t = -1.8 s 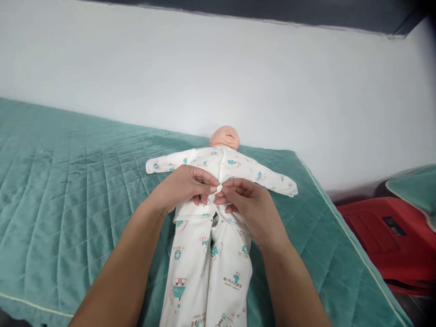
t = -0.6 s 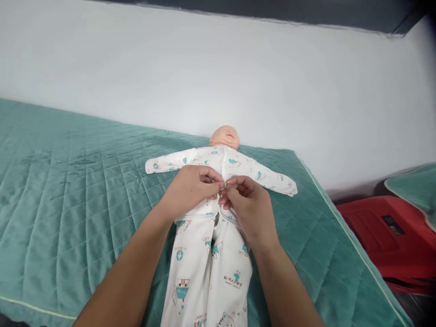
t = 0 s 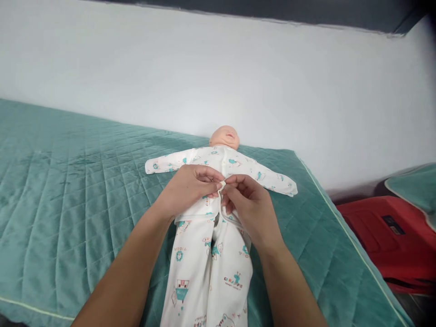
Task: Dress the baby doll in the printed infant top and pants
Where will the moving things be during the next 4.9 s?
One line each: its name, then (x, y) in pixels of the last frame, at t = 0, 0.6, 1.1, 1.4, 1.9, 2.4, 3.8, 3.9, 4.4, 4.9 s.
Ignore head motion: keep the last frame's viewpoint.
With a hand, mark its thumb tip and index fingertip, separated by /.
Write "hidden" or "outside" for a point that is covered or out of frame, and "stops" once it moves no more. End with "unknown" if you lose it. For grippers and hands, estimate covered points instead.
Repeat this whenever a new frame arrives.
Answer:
left hand: (224, 185)/(226, 184) (217, 191)/(220, 179) (214, 191)/(215, 181) (217, 188)/(218, 184) (221, 184)/(216, 192) (218, 172)/(214, 180) (219, 170)/(220, 165) (221, 170)/(226, 163) (221, 171)/(227, 164) (224, 161)/(228, 157)
right hand: (224, 185)/(226, 184) (222, 186)/(224, 185) (222, 193)/(224, 187) (223, 189)/(224, 186) (225, 184)/(225, 185) (234, 182)/(229, 180) (238, 183)/(227, 177) (235, 181)/(228, 170) (226, 169)/(229, 153) (230, 155)/(227, 150)

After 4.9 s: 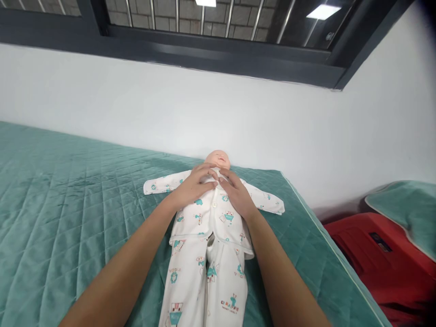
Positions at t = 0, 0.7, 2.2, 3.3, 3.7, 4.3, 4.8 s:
white printed infant pants: (206, 283) (206, 283) (206, 283) (206, 283) (206, 283) (207, 312) (209, 309)
left hand: (215, 182)/(219, 179) (188, 179)/(191, 172) (140, 186)/(147, 177) (139, 185)/(140, 178) (145, 301)/(155, 279) outside outside
right hand: (221, 177)/(218, 172) (233, 184)/(230, 176) (282, 204)/(283, 195) (271, 204)/(277, 193) outside/(245, 310) outside outside

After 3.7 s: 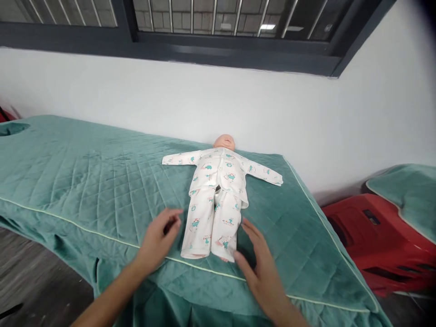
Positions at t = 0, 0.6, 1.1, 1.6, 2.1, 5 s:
white printed infant pants: (213, 223) (216, 222) (217, 223) (214, 226) (211, 220) (219, 211)
left hand: (178, 217)/(183, 210) (190, 253)/(192, 257) (212, 259)/(222, 253) (187, 266)/(191, 249) (176, 259)/(181, 255) unknown
right hand: (236, 248)/(240, 223) (240, 261)/(232, 258) (242, 270)/(236, 271) (229, 274)/(223, 253) (209, 260)/(201, 259) (265, 201)/(264, 197)

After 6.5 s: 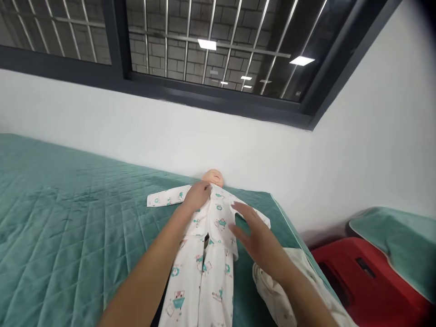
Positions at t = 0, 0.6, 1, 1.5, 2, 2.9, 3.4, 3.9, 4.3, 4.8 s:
left hand: (210, 187)/(215, 188) (209, 188)/(215, 186) (210, 188)/(217, 186) (209, 188)/(213, 188) (212, 190)/(218, 190) (213, 187)/(219, 189) (214, 188)/(214, 188) (211, 187)/(215, 185) (208, 191)/(214, 188) (208, 195)/(210, 191)
right hand: (235, 223)/(232, 204) (213, 191)/(212, 187) (213, 194)/(213, 186) (212, 192)/(209, 187) (219, 192)/(217, 190) (215, 207)/(217, 196) (214, 208)/(216, 197) (215, 208)/(216, 197) (216, 208)/(215, 198) (215, 208)/(211, 202)

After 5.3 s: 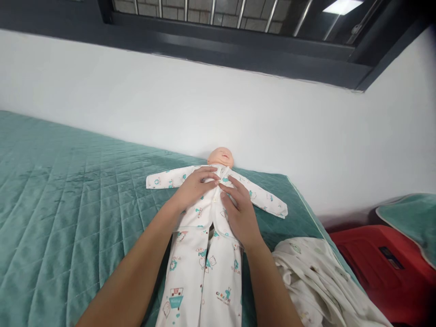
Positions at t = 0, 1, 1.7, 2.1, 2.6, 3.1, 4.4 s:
left hand: (218, 181)/(221, 182) (222, 183)/(227, 186) (213, 198)/(216, 201) (214, 204)/(218, 202) (214, 204)/(218, 201) (216, 205)/(217, 201) (214, 197)/(214, 199)
right hand: (223, 194)/(218, 186) (232, 191)/(230, 186) (219, 202)/(217, 201) (218, 200)/(220, 201) (217, 198)/(226, 197) (219, 196)/(224, 197) (236, 188)/(239, 187)

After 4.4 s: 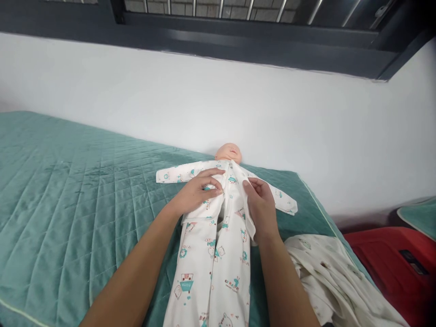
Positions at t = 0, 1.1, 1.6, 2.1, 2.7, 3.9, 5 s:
white printed infant top: (226, 191) (221, 186) (223, 183) (223, 183) (224, 181) (210, 185) (211, 191)
left hand: (223, 191)/(223, 193) (176, 167)/(174, 166) (198, 170)/(200, 163) (198, 168)/(202, 163) (187, 164)/(192, 161) (187, 164)/(190, 161) (180, 170)/(185, 162)
right hand: (245, 183)/(248, 182) (260, 191)/(262, 186) (259, 191)/(256, 181) (252, 181)/(249, 171) (262, 178)/(254, 176) (196, 172)/(189, 166) (196, 170)/(192, 165)

